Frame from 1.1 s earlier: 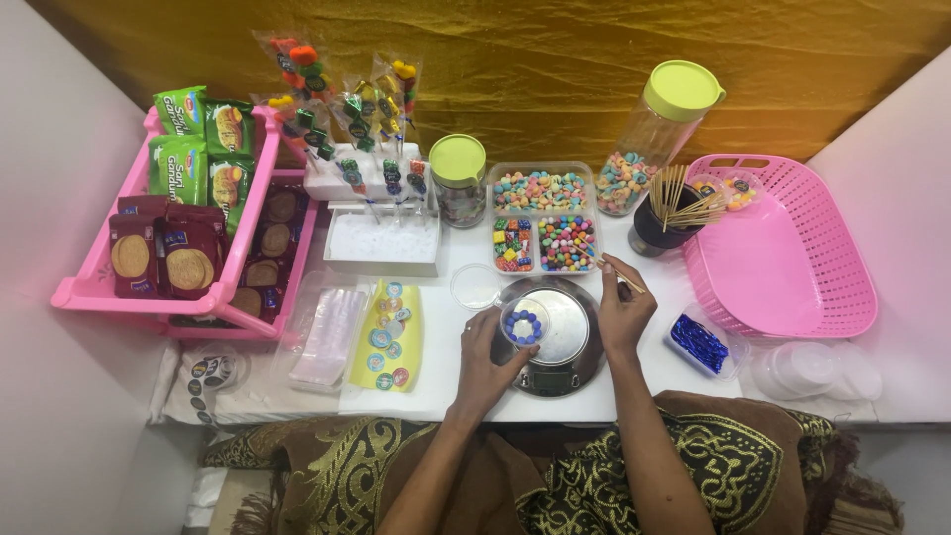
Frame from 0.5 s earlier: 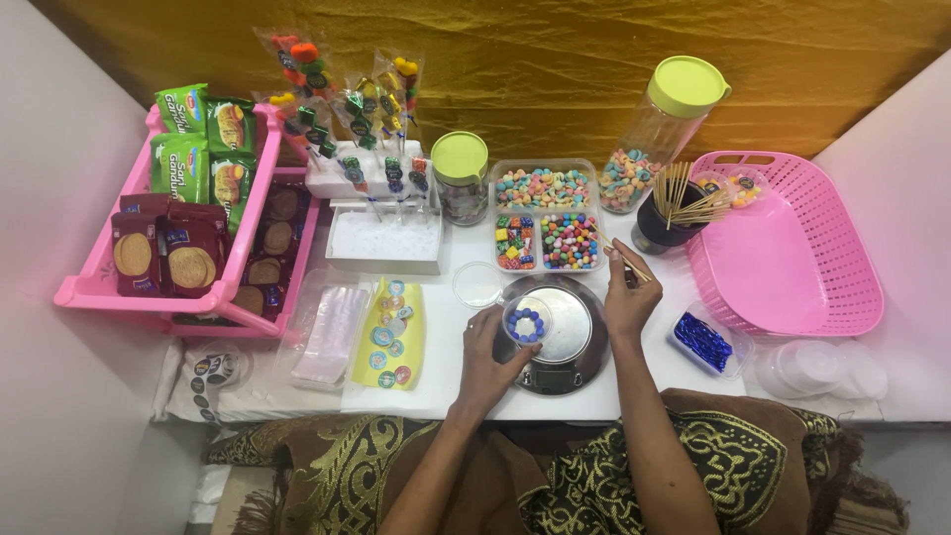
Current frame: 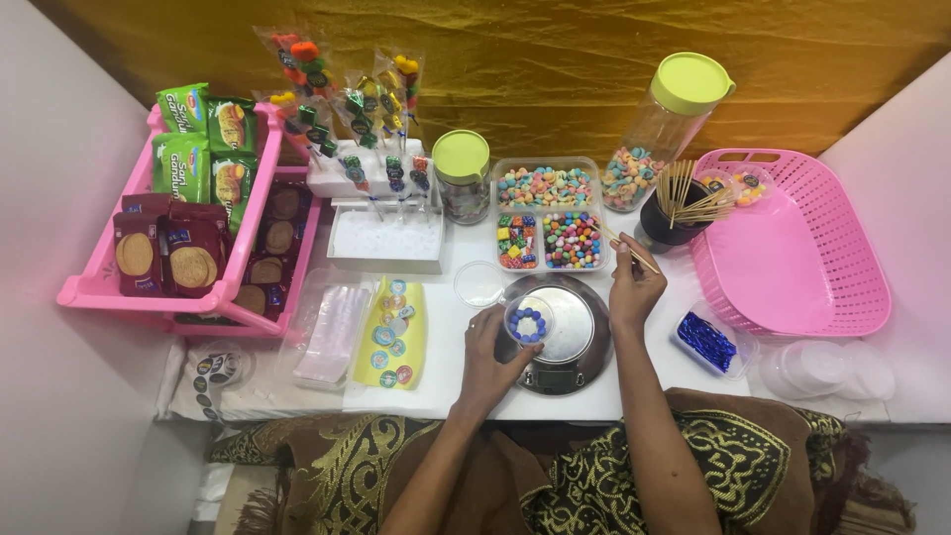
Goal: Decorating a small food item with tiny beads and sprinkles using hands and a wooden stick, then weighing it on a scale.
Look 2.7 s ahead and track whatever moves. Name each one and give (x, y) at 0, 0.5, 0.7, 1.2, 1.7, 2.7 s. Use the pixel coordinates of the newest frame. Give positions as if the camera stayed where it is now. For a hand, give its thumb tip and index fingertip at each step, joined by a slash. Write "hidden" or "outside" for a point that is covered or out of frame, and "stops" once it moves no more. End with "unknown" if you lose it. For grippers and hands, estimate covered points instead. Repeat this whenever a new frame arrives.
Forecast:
pair of thin wooden sticks: (626, 248) (624, 249) (624, 248) (623, 268) (583, 298) (577, 301)
right hand: (622, 247)/(621, 233) (619, 248)/(618, 236) (621, 248)/(620, 237) (613, 266)/(606, 256) (586, 298)/(575, 292) (582, 298)/(570, 296)

